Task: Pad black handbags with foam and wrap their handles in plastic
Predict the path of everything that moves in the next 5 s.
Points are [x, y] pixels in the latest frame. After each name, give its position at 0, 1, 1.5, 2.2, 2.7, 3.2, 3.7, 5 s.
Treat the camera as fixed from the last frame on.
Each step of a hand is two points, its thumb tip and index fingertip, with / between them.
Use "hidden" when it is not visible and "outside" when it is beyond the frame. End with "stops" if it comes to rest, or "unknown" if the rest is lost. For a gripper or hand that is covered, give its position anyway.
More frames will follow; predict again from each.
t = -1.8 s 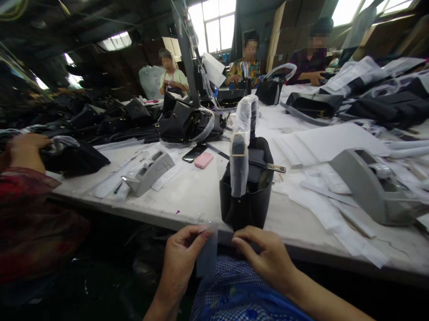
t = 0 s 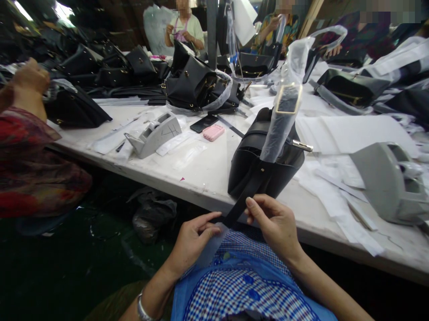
black handbag with wrapped handle: [265, 162] [266, 161] [262, 162] [269, 154] [262, 154] [264, 158] [265, 161] hidden
clear plastic strap sleeve: [209, 248] [212, 246] [219, 234] [242, 201] [236, 198] [241, 194] [245, 191] hidden
left hand: [220, 227]/[220, 214] [221, 231]/[216, 207] [230, 215]/[225, 195] [249, 176]/[241, 168] [240, 189]/[239, 189] unknown
right hand: [247, 201]/[246, 209] [247, 202]/[246, 210] [244, 206]/[244, 210] [249, 192]/[243, 193] [245, 190]/[242, 196] unknown

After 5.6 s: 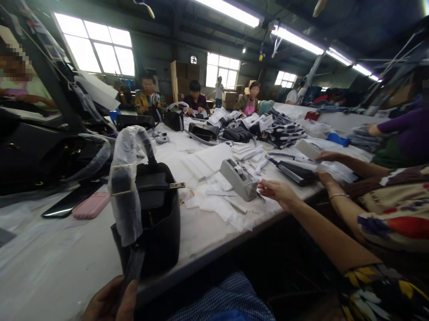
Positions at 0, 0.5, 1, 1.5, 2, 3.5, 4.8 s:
black handbag with wrapped handle: hidden [150, 220] [143, 220] [141, 225] [143, 224] [155, 217] [151, 216]
clear plastic strap sleeve: hidden [134, 274] [124, 300] [133, 294] [145, 285] [223, 219] hidden
right hand: [260, 181]/[259, 185] [238, 207]/[237, 209] [125, 273]/[143, 285] [140, 282]/[135, 292] [139, 281]/[133, 285] [108, 61]/[135, 110] [128, 274]/[147, 288]

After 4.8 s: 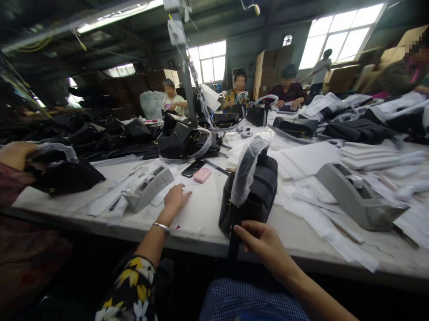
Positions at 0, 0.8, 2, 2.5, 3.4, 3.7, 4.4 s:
clear plastic strap sleeve: hidden [201, 223] [203, 283] [207, 276] [230, 238] [229, 237] [228, 226]
left hand: [190, 190]/[186, 187] [201, 224]/[195, 219] [212, 276]/[210, 268] [208, 282]/[207, 270] [233, 213]/[232, 212] [228, 219]/[228, 216] [226, 239]/[233, 228]
right hand: [234, 226]/[243, 244] [233, 236]/[243, 248] [228, 232]/[227, 237] [230, 231]/[228, 235] [236, 218]/[235, 228] [232, 214]/[233, 224] [230, 213]/[233, 232]

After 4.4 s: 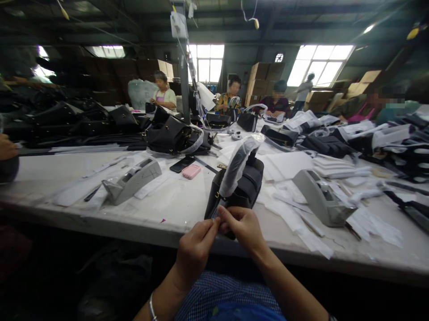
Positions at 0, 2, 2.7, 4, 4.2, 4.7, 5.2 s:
black handbag with wrapped handle: [235, 192] [225, 199] [235, 190] [234, 194] [233, 193] [232, 196] [235, 202]
clear plastic strap sleeve: [217, 218] [214, 220] [217, 225] [222, 227] [221, 226] [221, 223] [223, 231]
left hand: [213, 230]/[221, 220] [221, 229]/[211, 225] [222, 229]/[221, 223] [226, 236]/[228, 242] [225, 234]/[225, 242] [223, 230]/[226, 237] [210, 220]/[216, 221]
right hand: [219, 206]/[220, 224] [344, 215]/[348, 222] [225, 218]/[227, 201] [221, 223]/[227, 224] [224, 226]/[223, 220] [239, 207]/[236, 214] [258, 112]/[251, 128]

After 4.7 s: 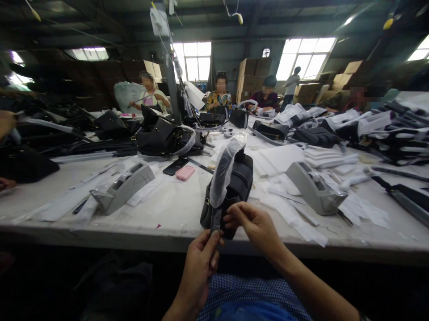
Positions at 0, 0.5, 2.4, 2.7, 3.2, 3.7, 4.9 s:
black handbag with wrapped handle: [228, 193] [231, 200] [267, 131] stops
black handbag with wrapped handle: [158, 138] [158, 138] [165, 135] [162, 138] [164, 126] [214, 179] [217, 177]
left hand: [218, 231]/[222, 236] [205, 222]/[211, 222] [195, 146]/[193, 143] [188, 135]/[186, 137] [146, 37]/[155, 51] [215, 51]/[224, 64] [188, 187]/[191, 180]
right hand: [232, 206]/[230, 213] [241, 108]/[236, 125] unknown

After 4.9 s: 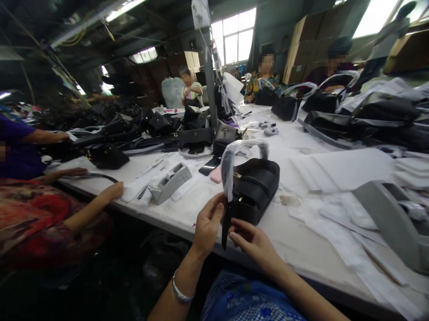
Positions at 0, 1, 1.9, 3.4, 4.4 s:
clear plastic strap sleeve: hidden hidden [205, 271] [231, 237] [229, 224]
left hand: [223, 204]/[225, 195] [214, 195]/[211, 193] [215, 266]/[211, 247] [229, 218]/[232, 221] [225, 241]/[235, 229]
right hand: [230, 233]/[227, 224] [239, 235]/[240, 236] [231, 232]/[229, 229] [234, 214]/[239, 232] [229, 211]/[236, 232]

